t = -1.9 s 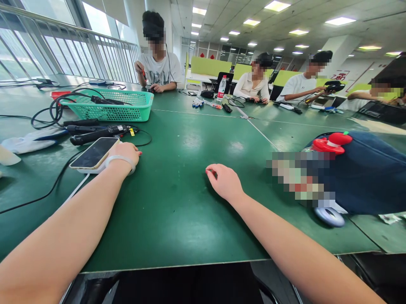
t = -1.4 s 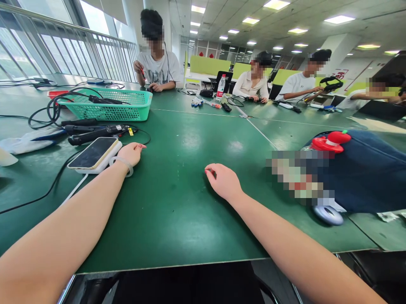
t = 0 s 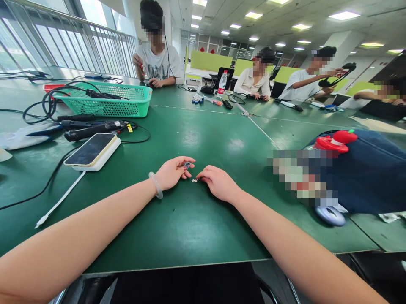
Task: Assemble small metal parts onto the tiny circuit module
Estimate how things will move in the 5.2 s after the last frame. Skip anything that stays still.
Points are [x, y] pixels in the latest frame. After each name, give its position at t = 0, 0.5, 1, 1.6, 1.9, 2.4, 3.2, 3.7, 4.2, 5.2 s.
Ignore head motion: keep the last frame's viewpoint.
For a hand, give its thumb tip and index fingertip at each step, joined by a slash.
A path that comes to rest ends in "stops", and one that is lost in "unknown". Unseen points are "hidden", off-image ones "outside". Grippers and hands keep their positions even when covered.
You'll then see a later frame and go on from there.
tiny circuit module: [187, 165] [195, 172] [197, 173] [197, 174] [187, 165] [189, 166] [188, 165] [188, 166] [190, 171] [194, 175]
left hand: [188, 167]/[195, 163] [196, 176]/[202, 169] [197, 177]/[203, 167] [198, 178]/[204, 165] [191, 168]/[196, 162] [190, 167]/[197, 163] [186, 166]/[194, 162] [186, 168]/[194, 162] [190, 172]/[195, 169] [194, 180]/[194, 173]
right hand: [204, 177]/[196, 180] [202, 174]/[200, 174] [202, 175]/[202, 170] [201, 176]/[202, 168] [198, 181]/[196, 175] [197, 179]/[195, 182] [201, 178]/[198, 179] [195, 182]/[193, 182] [205, 176]/[200, 181] [204, 174]/[202, 178]

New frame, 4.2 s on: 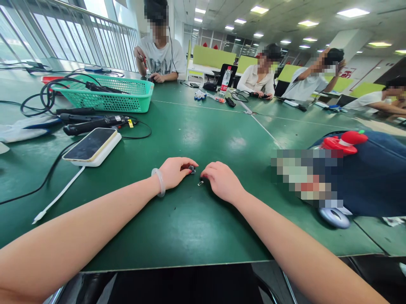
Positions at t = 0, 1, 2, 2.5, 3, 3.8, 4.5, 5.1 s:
left hand: [191, 170]/[197, 167] [196, 178]/[196, 171] [201, 177]/[200, 169] [201, 180]/[200, 171] [197, 176]/[196, 169] [197, 178]/[195, 172] [198, 177]/[197, 170] [195, 174]/[194, 168]
right hand: [208, 174]/[201, 179] [207, 172]/[204, 176] [203, 172]/[200, 170] [202, 174]/[202, 169] [207, 175]/[206, 175] [207, 172]/[204, 175] [203, 173]/[200, 174] [204, 178]/[202, 180]

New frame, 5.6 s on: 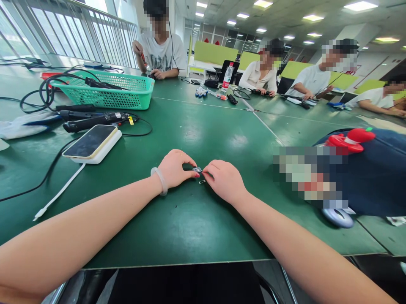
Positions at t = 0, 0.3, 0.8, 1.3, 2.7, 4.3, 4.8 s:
small silver metal clip: [202, 182] [202, 182] [200, 182] hidden [202, 172] hidden hidden
right hand: [204, 172]/[205, 175] [204, 171]/[206, 175] [205, 180]/[203, 184] [201, 181]/[201, 184] [206, 169]/[203, 172] [201, 168]/[204, 173] [201, 167]/[204, 173]

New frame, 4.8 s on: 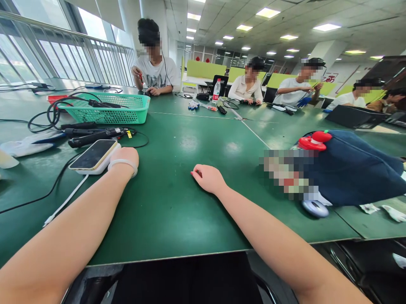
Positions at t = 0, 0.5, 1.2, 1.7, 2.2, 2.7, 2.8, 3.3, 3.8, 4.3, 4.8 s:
tiny circuit module: hidden hidden hidden hidden [184, 164] [181, 171] [182, 171] [187, 171] stops
right hand: [193, 172]/[196, 177] [193, 172]/[196, 177] [194, 172]/[197, 177] [194, 173]/[196, 177] [190, 176]/[193, 176] [190, 179]/[190, 180] [191, 177]/[190, 180] [193, 171]/[190, 172] [192, 174]/[192, 171] [193, 175]/[193, 170] [194, 174]/[193, 168]

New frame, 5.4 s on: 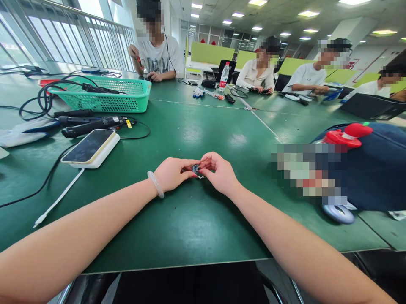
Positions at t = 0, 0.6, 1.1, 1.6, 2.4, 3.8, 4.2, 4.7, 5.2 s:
tiny circuit module: [195, 169] [194, 170] [186, 166] [187, 164] [193, 170] [191, 168] [195, 172] stops
left hand: [196, 174]/[201, 164] [199, 175]/[202, 156] [192, 168]/[197, 165] [187, 163]/[192, 165] [194, 173]/[197, 167] [191, 172]/[192, 167] [196, 177]/[194, 171] stops
right hand: [201, 170]/[201, 163] [200, 171]/[201, 162] [200, 176]/[200, 174] [203, 173]/[202, 178] [201, 169]/[198, 174] [199, 169]/[197, 174] [198, 168]/[197, 173] [197, 168]/[198, 169] [197, 172]/[198, 169]

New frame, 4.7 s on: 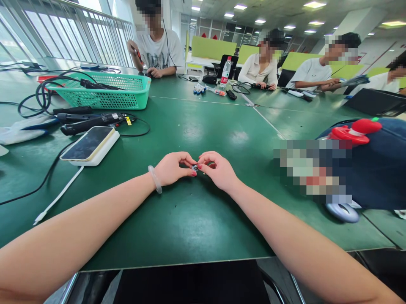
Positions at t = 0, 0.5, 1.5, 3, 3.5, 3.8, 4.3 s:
tiny circuit module: [195, 168] [195, 169] [193, 160] stops
left hand: [197, 173]/[195, 167] [197, 175]/[196, 169] [190, 163]/[193, 157] [198, 166]/[194, 162] [197, 165]/[198, 158] [197, 170]/[197, 159] [197, 169]/[196, 160]
right hand: [198, 165]/[199, 166] [197, 169]/[199, 166] [197, 175]/[195, 175] [202, 164]/[200, 168] [199, 165]/[200, 162] [198, 164]/[201, 165] [204, 165]/[203, 168]

